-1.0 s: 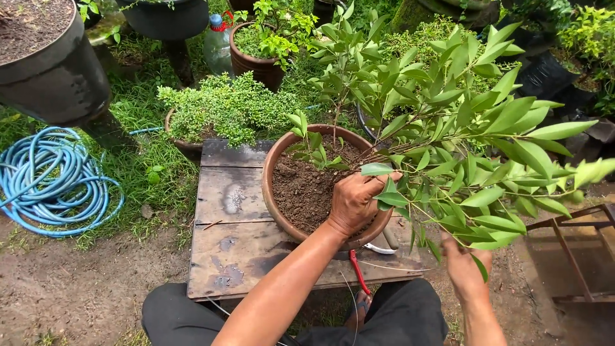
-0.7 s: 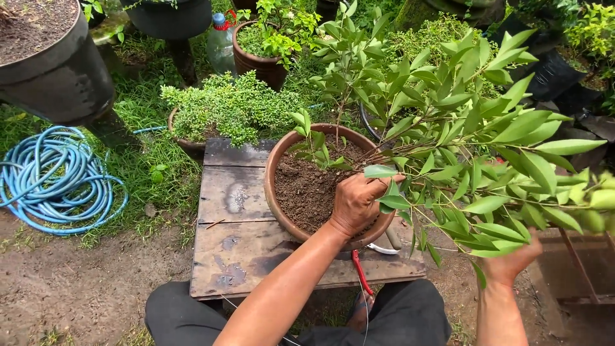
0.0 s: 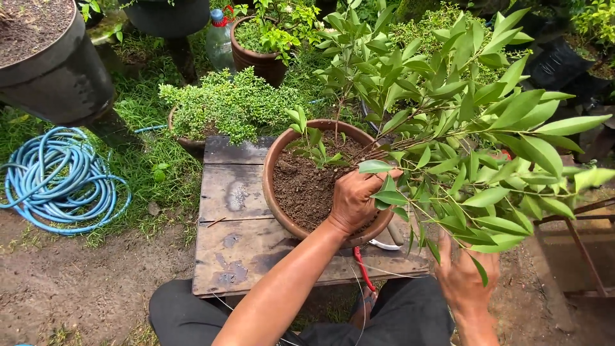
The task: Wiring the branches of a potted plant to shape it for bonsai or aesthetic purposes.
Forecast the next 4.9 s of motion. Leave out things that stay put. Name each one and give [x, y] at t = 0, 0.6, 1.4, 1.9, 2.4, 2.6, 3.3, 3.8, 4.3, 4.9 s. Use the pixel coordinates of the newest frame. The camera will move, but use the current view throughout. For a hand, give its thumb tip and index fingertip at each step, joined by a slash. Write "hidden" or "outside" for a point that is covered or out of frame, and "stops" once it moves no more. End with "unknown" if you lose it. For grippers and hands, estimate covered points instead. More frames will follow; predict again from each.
thin silver wire: [408, 275] [423, 289] [409, 293] [395, 251] [387, 298] [413, 311] [434, 293] [440, 291] [442, 292] [465, 294]
leafy branch of potted plant: [473, 178] [472, 183] [478, 194] [473, 186] [478, 184] [475, 179] [475, 182] [481, 175] stops
left hand: [399, 195]/[397, 169] [394, 202]/[392, 173] [396, 198]/[394, 175] [397, 193]/[393, 167] [396, 196]/[393, 176] [397, 199]/[394, 177] [399, 181]/[397, 182] [404, 177]/[405, 179] [403, 168]/[404, 168] [401, 174]/[401, 174]
right hand: [435, 241]/[450, 264] [431, 227]/[434, 198] [414, 215]/[415, 188] [394, 231]/[394, 212] [400, 212]/[409, 225] [402, 219]/[405, 198] [426, 189]/[418, 187] [425, 186]/[418, 179] [417, 193]/[416, 184] [451, 169]/[445, 170]

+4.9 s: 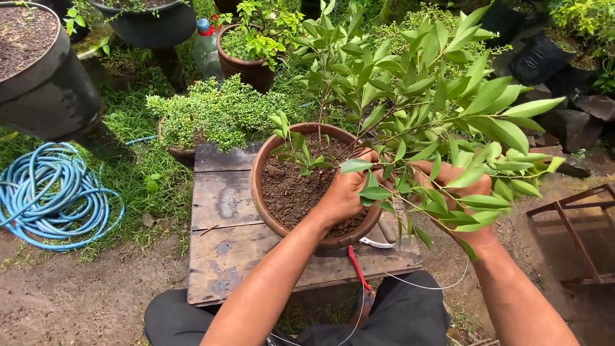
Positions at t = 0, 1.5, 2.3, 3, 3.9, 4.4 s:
thin silver wire: [450, 285] [520, 234] [424, 307] [423, 308] [376, 279] [411, 269]
leafy branch of potted plant: [459, 171] [453, 180] [458, 184] [464, 172] [468, 173] [463, 174]
right hand: [430, 164]/[425, 165] [512, 169]/[500, 156] [418, 233]/[416, 232] [435, 199]/[424, 189] [443, 209]/[452, 192] [427, 209]/[433, 193]

